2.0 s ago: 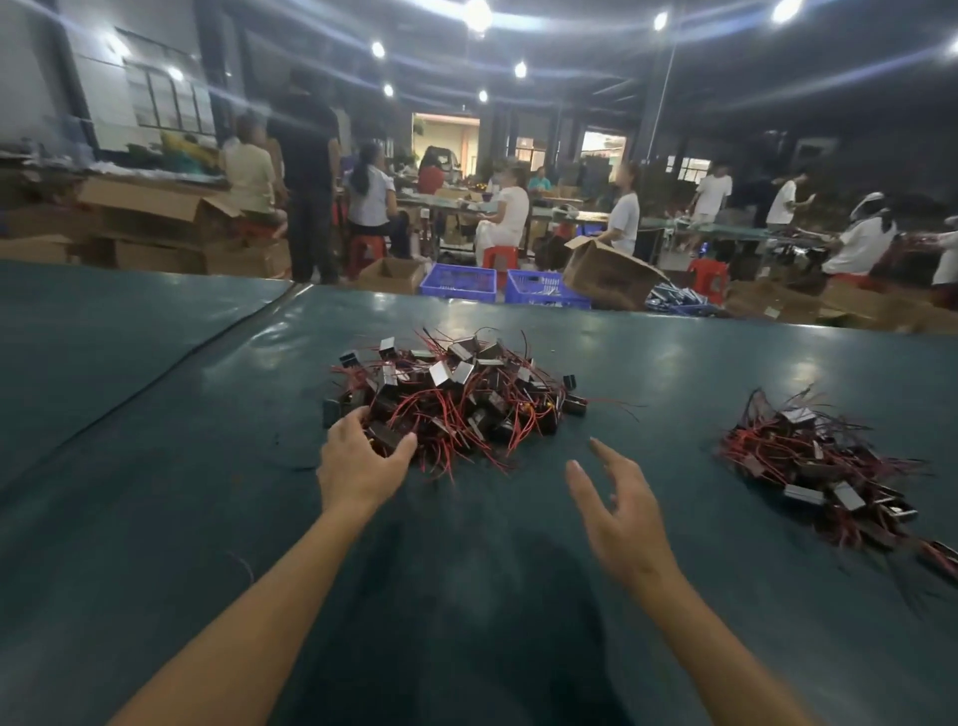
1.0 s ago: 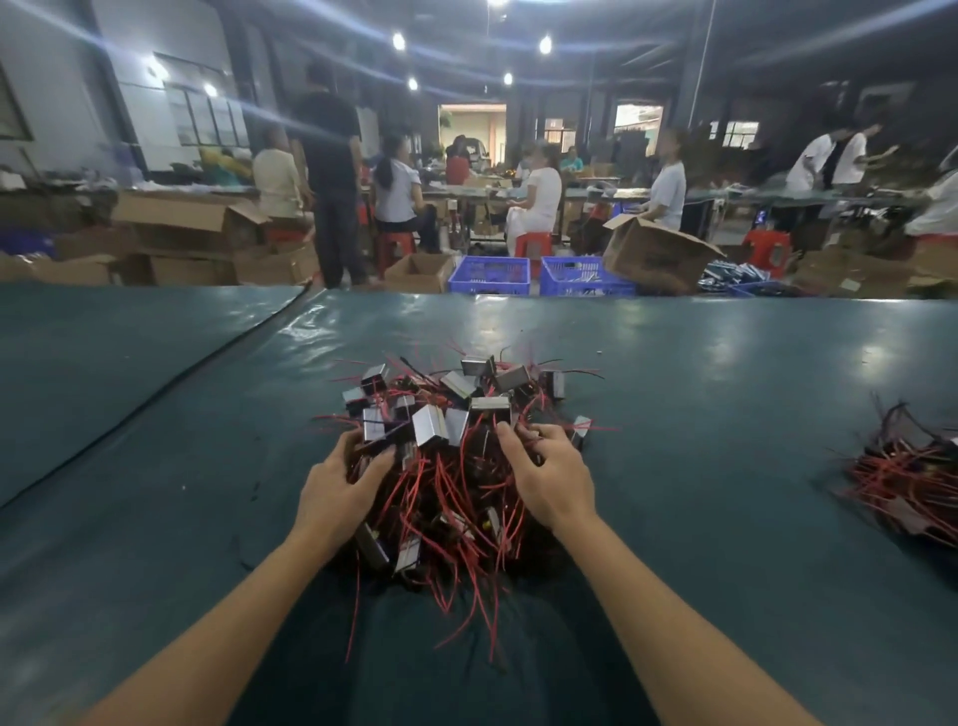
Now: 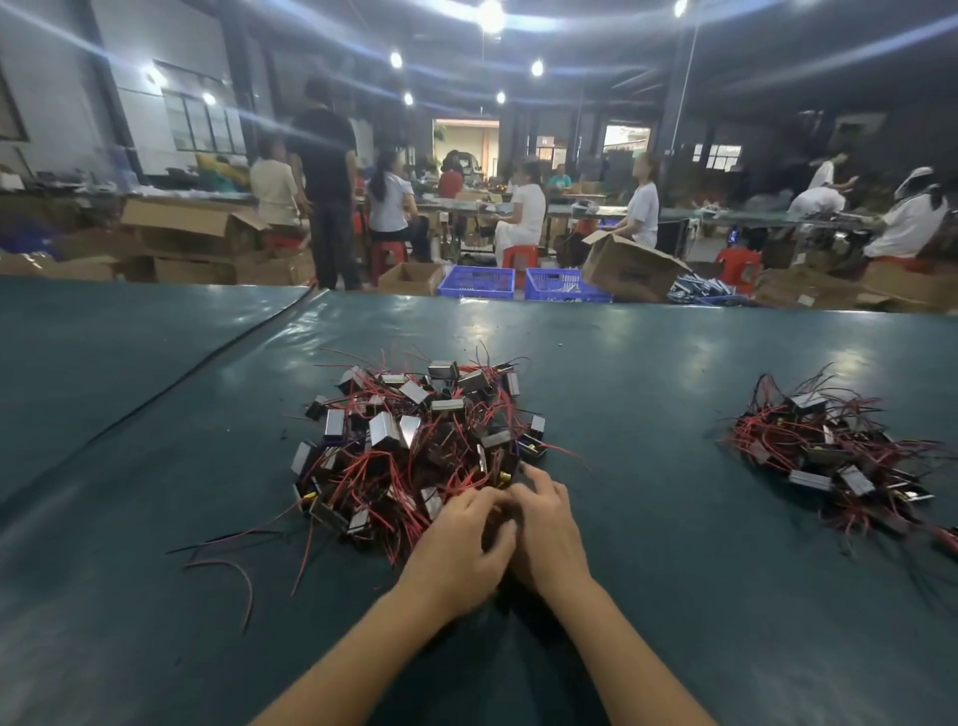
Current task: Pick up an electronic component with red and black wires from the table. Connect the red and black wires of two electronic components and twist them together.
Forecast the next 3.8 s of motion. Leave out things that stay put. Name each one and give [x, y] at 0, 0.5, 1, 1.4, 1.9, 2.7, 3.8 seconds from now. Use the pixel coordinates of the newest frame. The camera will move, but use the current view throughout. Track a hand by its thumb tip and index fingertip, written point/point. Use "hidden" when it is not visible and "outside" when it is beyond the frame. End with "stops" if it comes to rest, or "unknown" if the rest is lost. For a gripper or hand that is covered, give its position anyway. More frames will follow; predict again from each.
black box component with yellow part and wires: hidden hidden hidden [552, 439] [643, 466] [502, 524] [487, 606]
left hand: [512, 516]/[514, 498] [494, 523]/[496, 494] [497, 527]/[500, 501] [493, 524]/[494, 498] [536, 554]/[531, 512] [475, 501]/[495, 530] [489, 515]/[497, 506]
right hand: [503, 515]/[499, 492] [504, 479]/[489, 450] [492, 472]/[492, 450] [528, 468]/[532, 446] [620, 489]/[648, 455] [527, 506]/[524, 504] [613, 509]/[609, 519]

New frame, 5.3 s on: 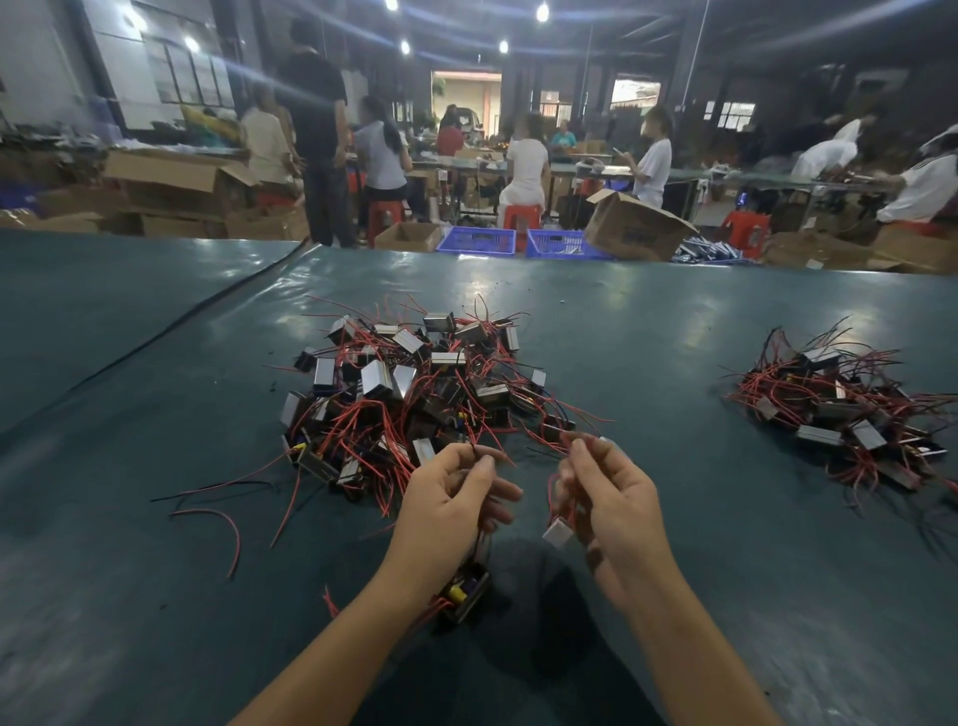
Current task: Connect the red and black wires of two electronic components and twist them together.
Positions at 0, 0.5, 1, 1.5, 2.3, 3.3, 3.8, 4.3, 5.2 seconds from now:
black box component with yellow part and wires: [464, 591] [471, 599] [467, 596] [468, 598] [471, 600] [470, 599] [465, 597] [467, 595] [532, 621]
small silver and yellow component with wires: [558, 533] [581, 537] [539, 551] [532, 567] [531, 569] hidden hidden hidden hidden
left hand: [486, 461]/[503, 467] [523, 481]/[503, 461] [522, 479]/[473, 422] [511, 480]/[462, 411] [511, 490]/[498, 421] [508, 475]/[509, 441] [487, 454]/[496, 443] [500, 461]/[507, 457] [504, 462]/[504, 460]
right hand: [566, 446]/[557, 446] [593, 433]/[568, 434] [552, 443]/[563, 418] [509, 473]/[498, 480] [508, 500]/[501, 485] [517, 478]/[499, 464] [530, 464]/[512, 462] [520, 461]/[506, 469] [500, 469]/[489, 472]

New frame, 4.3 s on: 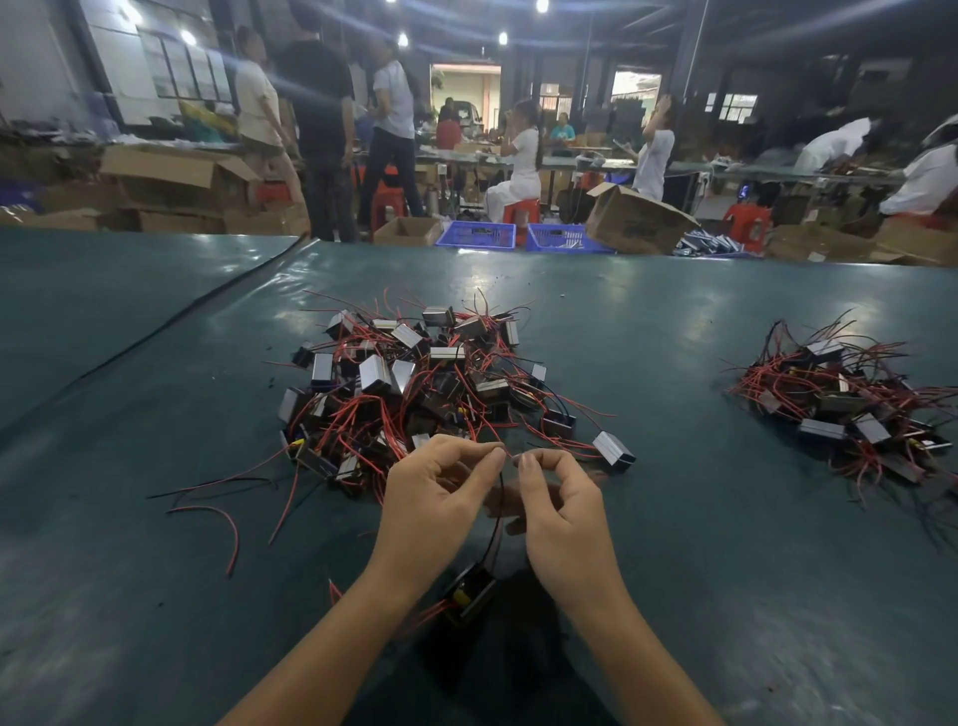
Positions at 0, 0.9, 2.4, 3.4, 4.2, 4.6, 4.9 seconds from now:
black box component with yellow part and wires: [469, 591] [534, 617] [552, 601] hidden [547, 600] hidden hidden
left hand: [501, 456]/[509, 452] [505, 457]/[505, 455] [505, 477]/[514, 464] [493, 470]/[487, 497] [501, 469]/[493, 490] [505, 464]/[491, 485] [519, 471]/[509, 470]
right hand: [521, 457]/[507, 465] [502, 465]/[490, 468] [513, 468]/[509, 476] [492, 483]/[491, 481] [499, 467]/[494, 477] [507, 478]/[507, 476] [515, 464]/[510, 477]

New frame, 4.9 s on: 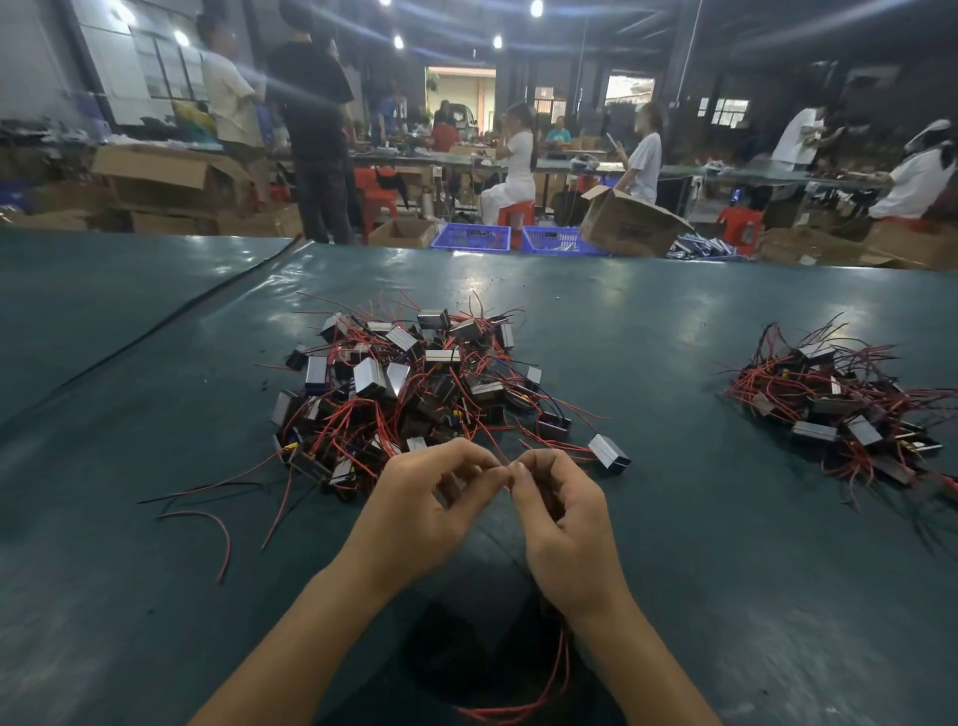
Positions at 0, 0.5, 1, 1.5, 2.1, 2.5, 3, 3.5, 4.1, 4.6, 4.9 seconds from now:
black box component with yellow part and wires: hidden hidden [520, 584] [512, 552] [505, 527] [499, 520] [460, 567] [454, 571] [465, 564] [458, 569] [458, 587]
small silver and yellow component with wires: hidden hidden [502, 551] [515, 514] [527, 508] [530, 506] [485, 547] [483, 549] [505, 559] [500, 566] [487, 595]
left hand: [513, 475]/[504, 474] [495, 458]/[491, 489] [473, 453]/[459, 479] [437, 419]/[453, 461] [548, 548]/[508, 465] [526, 530]/[526, 498] [495, 450]/[508, 453] [501, 454]/[507, 448] [519, 472]/[528, 475] [530, 485]/[530, 485] [524, 485]/[525, 487]
right hand: [509, 468]/[504, 481] [498, 476]/[497, 479] [534, 461]/[533, 450] [549, 454]/[538, 463] [575, 442]/[564, 451] [586, 446]/[577, 442] [511, 473]/[504, 447] [502, 473]/[492, 442] [525, 453]/[519, 456] [530, 450]/[528, 478] [530, 458]/[538, 500]

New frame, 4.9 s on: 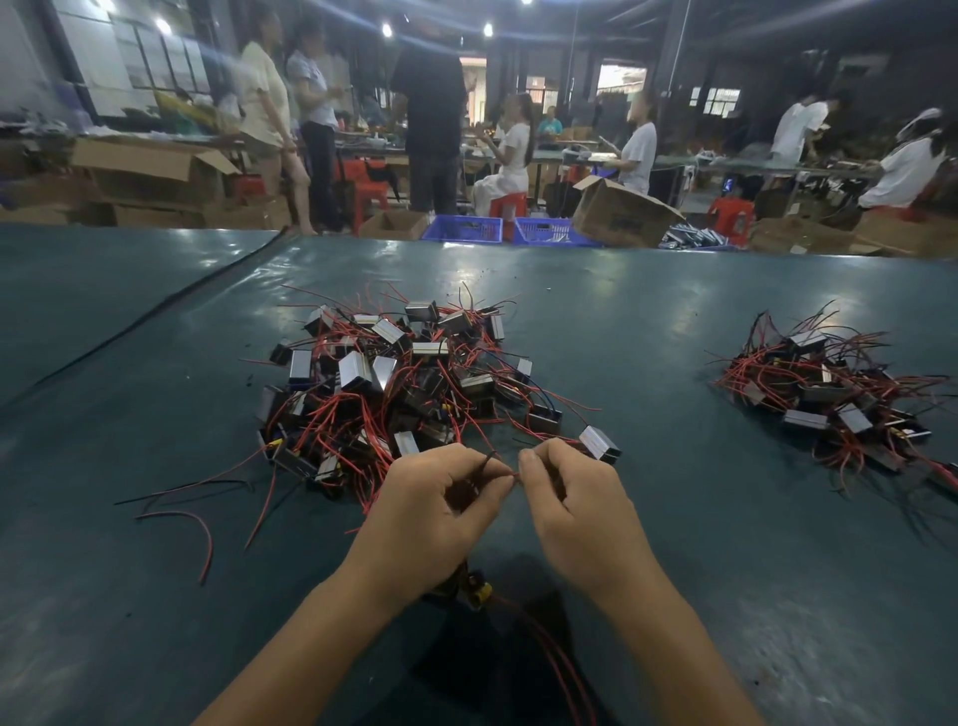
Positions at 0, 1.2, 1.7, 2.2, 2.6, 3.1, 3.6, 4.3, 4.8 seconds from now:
black box component with yellow part and wires: [445, 584] [405, 569] [408, 570] [404, 580] [401, 563] [401, 563] [409, 575] [399, 563] [413, 581]
small silver and yellow component with wires: [474, 591] [443, 587] [436, 578] [430, 584] [436, 575] [436, 576] [436, 580] stops
left hand: [512, 478]/[514, 480] [492, 465]/[492, 487] [488, 469]/[486, 475] [493, 485]/[485, 485] [486, 463]/[481, 473] [488, 471]/[495, 488] [505, 489]/[500, 492] [484, 466]/[488, 485] [501, 485]/[492, 488]
right hand: [519, 450]/[527, 493] [496, 464]/[500, 469] [492, 467]/[488, 476] [494, 487]/[495, 505] [484, 468]/[483, 476] [488, 466]/[489, 472] [497, 468]/[503, 513] [490, 471]/[488, 462] [505, 473]/[520, 514]

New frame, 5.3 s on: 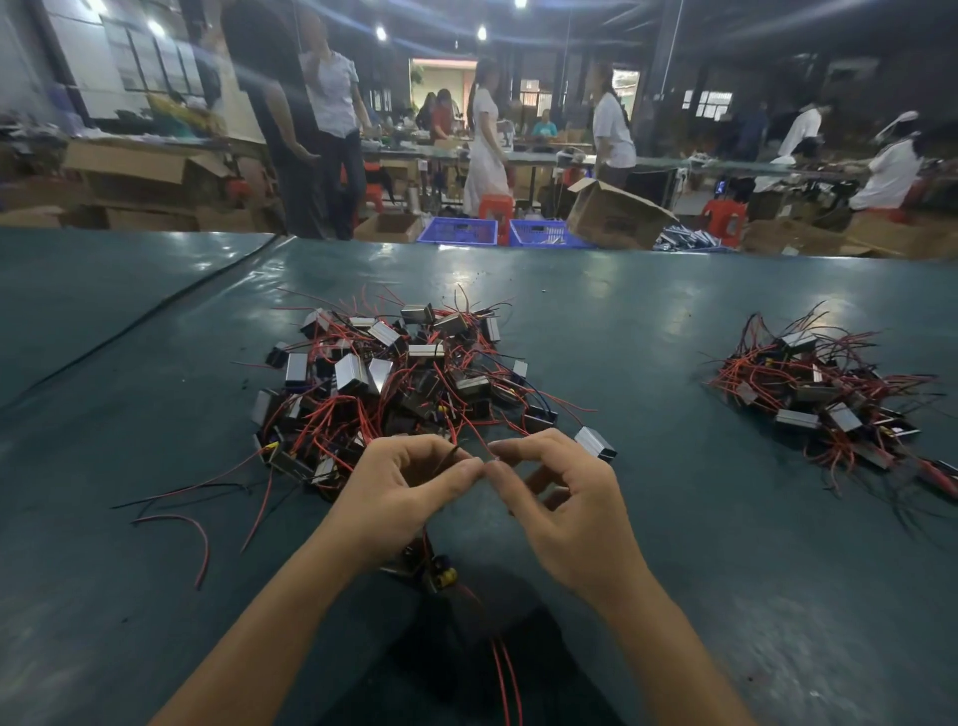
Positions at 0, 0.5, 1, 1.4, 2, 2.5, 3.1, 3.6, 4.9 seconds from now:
black box component with yellow part and wires: [406, 561] [421, 574] [421, 566] [414, 564] [414, 563] [416, 568] [416, 567] [417, 565] [423, 561]
left hand: [479, 466]/[488, 473] [499, 480]/[496, 480] [495, 474]/[494, 475] [490, 475]/[493, 486] [490, 468]/[490, 476] [494, 474]/[494, 475] [483, 451]/[486, 455] [481, 454]/[494, 455] [485, 459]/[491, 462]
right hand: [486, 467]/[484, 457] [499, 462]/[501, 487] [497, 466]/[495, 499] [492, 467]/[495, 468] [496, 454]/[498, 466] [497, 469]/[495, 504] [494, 471]/[491, 491] [492, 454]/[486, 443] [498, 465]/[492, 454]

